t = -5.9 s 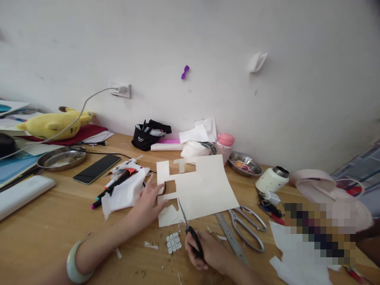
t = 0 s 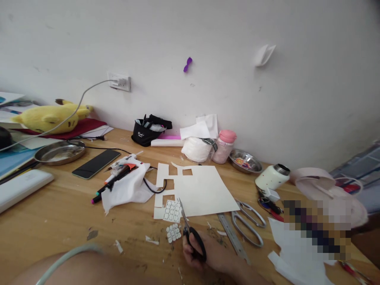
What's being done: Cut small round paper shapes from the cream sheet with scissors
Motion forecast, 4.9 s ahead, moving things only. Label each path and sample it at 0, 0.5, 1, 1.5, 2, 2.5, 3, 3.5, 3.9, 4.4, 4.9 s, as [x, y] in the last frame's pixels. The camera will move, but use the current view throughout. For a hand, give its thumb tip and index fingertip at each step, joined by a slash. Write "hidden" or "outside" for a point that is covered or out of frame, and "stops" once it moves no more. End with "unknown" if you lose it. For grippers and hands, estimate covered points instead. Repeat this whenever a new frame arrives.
right hand: [187, 233]/[190, 251] [193, 229]/[190, 248] [190, 238]/[191, 255] [194, 236]/[192, 255] [191, 236]/[192, 254] [191, 234]/[192, 253] [192, 234]/[195, 252] [188, 238]/[195, 253] [192, 238]/[195, 254] [185, 247]/[196, 257] [194, 241]/[197, 258]

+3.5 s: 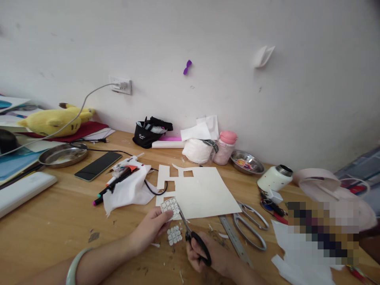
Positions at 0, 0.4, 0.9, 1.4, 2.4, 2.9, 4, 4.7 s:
small paper piece with drawn circles: [171, 209] [172, 211] [172, 210] [171, 209] [172, 209] [173, 209] [174, 215] [178, 217]
left hand: [177, 207]/[163, 227] [179, 211]/[165, 226] [176, 209]/[164, 223] [175, 206]/[166, 220] [177, 210]/[168, 223] [177, 209]/[169, 221] [183, 222]/[168, 243] [181, 219]/[173, 234]
right hand: [188, 240]/[196, 256] [192, 240]/[196, 257] [185, 249]/[197, 260] [195, 243]/[198, 261] [195, 242]/[197, 259] [193, 243]/[197, 260] [195, 239]/[194, 257] [196, 238]/[194, 258]

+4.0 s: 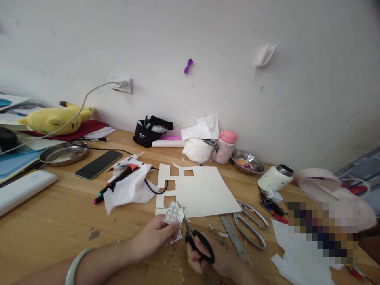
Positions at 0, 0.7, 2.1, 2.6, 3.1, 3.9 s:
black-handled scissors: [190, 233] [190, 233] [190, 232] [190, 233] [190, 233] [202, 211]
left hand: [183, 221]/[169, 242] [182, 218]/[173, 232] [175, 218]/[162, 232] [174, 215]/[164, 227] [173, 215]/[163, 227] [172, 212]/[163, 223]
right hand: [195, 238]/[194, 256] [196, 237]/[194, 256] [193, 240]/[196, 255] [191, 239]/[198, 254] [191, 240]/[197, 256] [209, 211]/[209, 218]

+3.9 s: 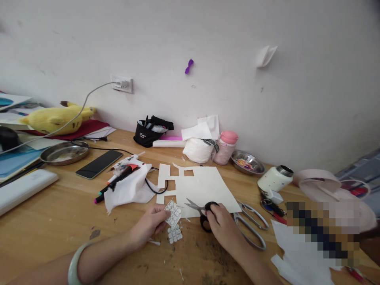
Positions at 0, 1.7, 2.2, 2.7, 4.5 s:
black-handled scissors: [202, 211] [224, 203] stops
left hand: [172, 212]/[163, 223] [175, 211]/[167, 223] [175, 213]/[167, 224] [175, 214]/[169, 225] [177, 218]/[171, 233]
right hand: [209, 211]/[209, 218] [299, 218]/[311, 216] unknown

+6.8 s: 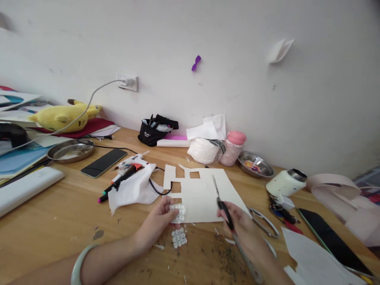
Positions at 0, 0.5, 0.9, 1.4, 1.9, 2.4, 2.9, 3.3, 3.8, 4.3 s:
black-handled scissors: [220, 203] [192, 242] [191, 239] [191, 238] [191, 238] [190, 239] [190, 239] [190, 240] [190, 241] [193, 236]
small paper piece with drawn circles: [177, 213] [176, 210] [181, 223] [180, 223] [180, 223] [179, 222] [178, 218] [177, 216] [176, 215] [186, 221]
left hand: [182, 208]/[175, 208] [177, 203]/[171, 207] [185, 217]/[176, 221] [186, 216]/[176, 219] [186, 215]/[176, 218] [185, 214]/[176, 217] [183, 212]/[176, 212] [182, 210]/[176, 211] [181, 208]/[179, 210] [187, 217]/[180, 223]
right hand: [220, 210]/[219, 209] [198, 257]/[186, 267] [192, 257]/[185, 264] [192, 250]/[187, 261] [191, 247]/[186, 260] [191, 247]/[189, 265] [191, 247]/[190, 263] [190, 248]/[191, 264] [187, 250]/[192, 266] [192, 240]/[191, 256]

